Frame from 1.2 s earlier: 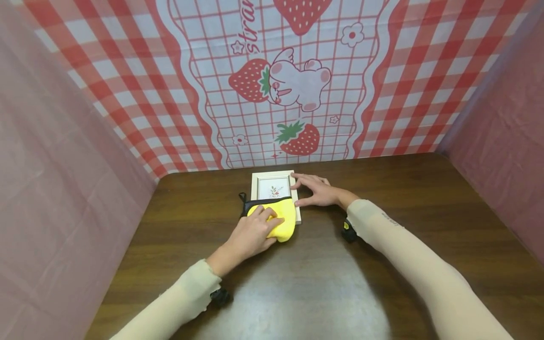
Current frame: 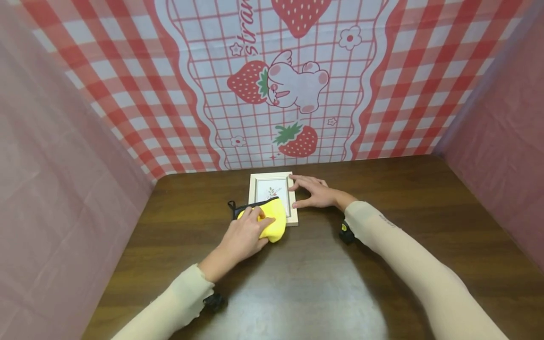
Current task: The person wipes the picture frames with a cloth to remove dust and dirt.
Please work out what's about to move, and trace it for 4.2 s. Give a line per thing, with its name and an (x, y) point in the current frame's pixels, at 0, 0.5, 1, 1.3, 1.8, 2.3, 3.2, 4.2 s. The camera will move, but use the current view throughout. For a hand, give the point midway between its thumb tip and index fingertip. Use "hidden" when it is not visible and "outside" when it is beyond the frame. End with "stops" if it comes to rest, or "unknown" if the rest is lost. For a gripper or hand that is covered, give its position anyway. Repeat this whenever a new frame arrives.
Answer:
yellow cleaning cloth: (264, 219) (256, 219) (268, 218) (277, 219) (279, 218) (258, 220) (253, 220) (255, 229)
left hand: (277, 228) (268, 227) (283, 227) (293, 227) (295, 228) (273, 228) (264, 231) (259, 221)

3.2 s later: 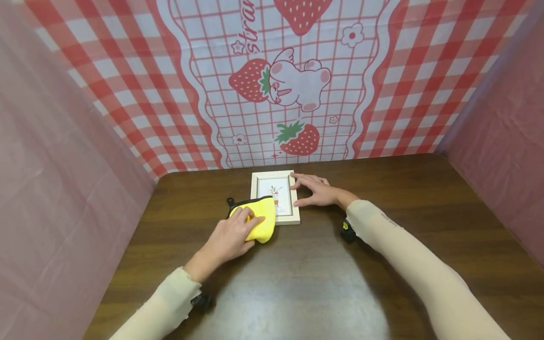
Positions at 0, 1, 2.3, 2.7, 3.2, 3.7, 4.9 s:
yellow cleaning cloth: (254, 218) (256, 228) (283, 226) (284, 227) (268, 228) (261, 228) (289, 228)
left hand: (265, 229) (261, 219) (288, 218) (287, 218) (271, 220) (264, 220) (291, 218)

